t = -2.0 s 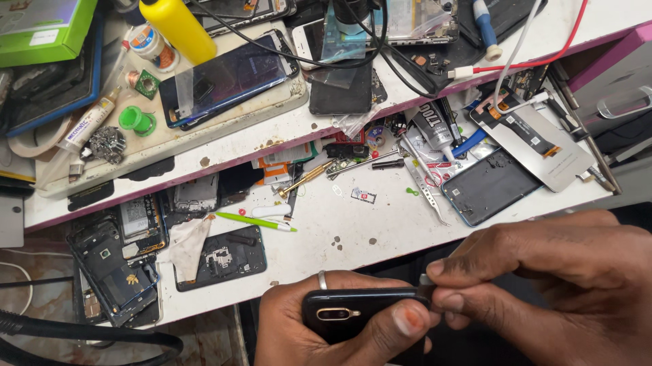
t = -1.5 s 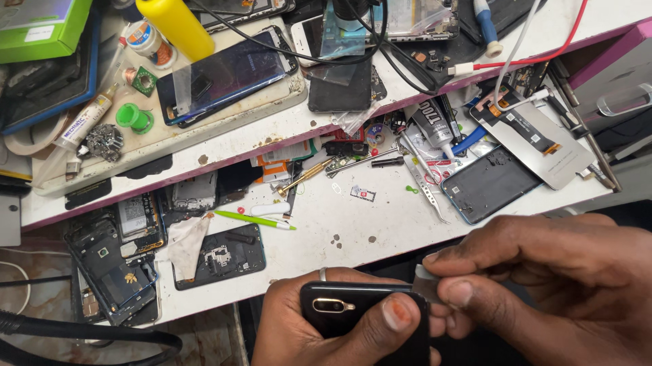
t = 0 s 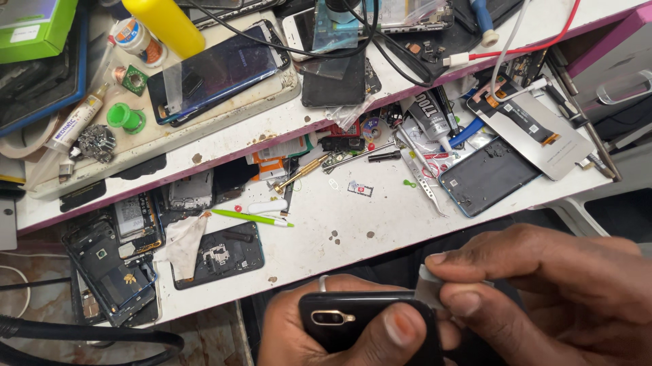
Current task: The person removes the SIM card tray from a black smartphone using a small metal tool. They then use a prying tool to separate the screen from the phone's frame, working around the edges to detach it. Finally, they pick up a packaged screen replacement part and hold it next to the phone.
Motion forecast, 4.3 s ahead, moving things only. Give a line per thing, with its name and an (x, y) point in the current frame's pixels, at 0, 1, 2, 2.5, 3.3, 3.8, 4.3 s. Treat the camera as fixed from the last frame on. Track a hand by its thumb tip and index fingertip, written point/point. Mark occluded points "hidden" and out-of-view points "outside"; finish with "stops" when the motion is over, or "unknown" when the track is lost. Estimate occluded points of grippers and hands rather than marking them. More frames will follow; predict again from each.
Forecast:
black smartphone with white sticker: (369, 330) outside (358, 332) (355, 326) (352, 302) (330, 284) (336, 278)
small flat metal prying tool: (429, 288) hidden (379, 300) (382, 294) (388, 213) stops
left hand: (404, 314)/(419, 330) (408, 365)/(418, 346) (374, 298)/(382, 325) (370, 289)/(378, 305) (356, 255)/(369, 274) (324, 229)/(341, 246) (329, 231)/(346, 246)
right hand: (453, 288)/(438, 262) outside/(478, 336) (381, 310)/(389, 322) (380, 290)/(381, 309) (429, 186)/(431, 179) (360, 180)/(361, 166) (291, 179)/(282, 163)

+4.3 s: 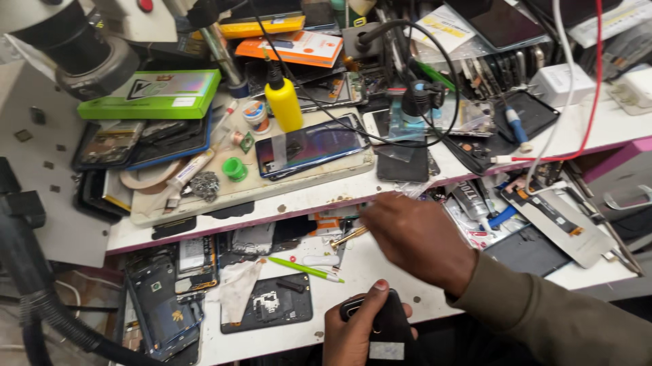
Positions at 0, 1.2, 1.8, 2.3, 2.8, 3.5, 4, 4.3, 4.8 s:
black smartphone with white sticker: (383, 330) (399, 343) (394, 348) (364, 343) (388, 354) (398, 364) outside outside outside
black and gold ESD screen protector card: hidden (393, 219) (444, 259) (450, 317) (490, 229) (504, 264) (509, 315) (521, 361) (427, 317)
left hand: (382, 283)/(392, 302) (406, 299)/(414, 315) (413, 316)/(417, 324) (381, 307)/(383, 302) (431, 349)/(422, 348) (443, 360)/(430, 344) outside/(435, 353) (439, 365)/(433, 355) outside
right hand: (368, 229)/(363, 216) (474, 192)/(465, 187) (514, 227)/(501, 223) (520, 350)/(497, 322) (467, 306)/(449, 298) (462, 338)/(457, 313) (453, 350)/(447, 341) (490, 357)/(449, 340) (446, 355)/(436, 336)

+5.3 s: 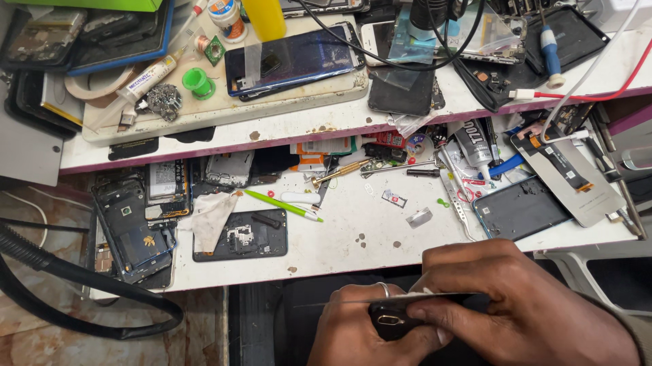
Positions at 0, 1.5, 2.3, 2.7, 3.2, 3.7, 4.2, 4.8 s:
black smartphone with white sticker: (399, 323) (396, 319) (389, 316) (387, 320) (389, 318) (381, 315) (374, 315) (379, 318)
black and gold ESD screen protector card: (407, 298) (494, 204) (541, 204) (533, 195) (453, 218) (493, 220) (511, 212) (449, 208)
left hand: (438, 339)/(417, 327) (428, 308)/(428, 300) (417, 291)/(422, 295) (417, 295)/(423, 299) (425, 309)/(430, 310) (410, 293)/(415, 295) (404, 289)/(409, 290) (413, 296)/(419, 303)
right hand: (427, 320)/(432, 314) (445, 289)/(442, 279) (438, 274)/(434, 278) (436, 276)/(438, 274) (434, 297)/(432, 292) (432, 284)/(424, 293) (427, 281)/(427, 280) (429, 287)/(422, 293)

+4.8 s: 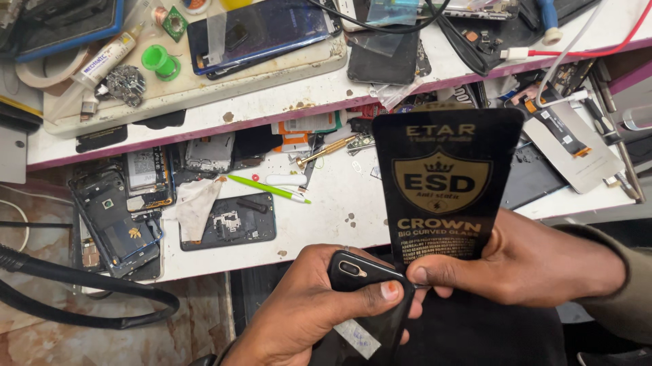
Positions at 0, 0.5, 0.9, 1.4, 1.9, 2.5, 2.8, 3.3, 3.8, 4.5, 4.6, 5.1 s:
black smartphone with white sticker: (367, 313) (355, 309) (379, 325) (382, 305) (379, 307) (372, 307) (375, 302) (361, 304) (369, 305) (377, 302) (379, 303) (369, 307)
black and gold ESD screen protector card: (443, 186) (494, 178) (423, 213) (449, 168) (457, 217) (481, 205) (488, 225) (470, 230) (484, 198) (547, 194) (551, 195) (528, 182)
left hand: (402, 290)/(411, 293) (389, 272)/(394, 269) (395, 291)/(416, 297) (341, 254)/(409, 250) (324, 225)/(417, 252) (321, 224)/(411, 243) (321, 226)/(409, 234) (318, 235)/(391, 269) (320, 227)/(408, 260) (319, 240)/(405, 236) (316, 243)/(404, 237) (316, 232)/(410, 258)
right hand: (422, 273)/(416, 278) (413, 263)/(404, 262) (428, 283)/(426, 267) (424, 266)/(403, 237) (435, 254)/(422, 234) (421, 241)/(401, 227) (427, 237)/(415, 233) (417, 279)/(386, 241) (420, 265)/(388, 241) (419, 229)/(420, 246) (423, 232)/(422, 245) (439, 258)/(415, 251)

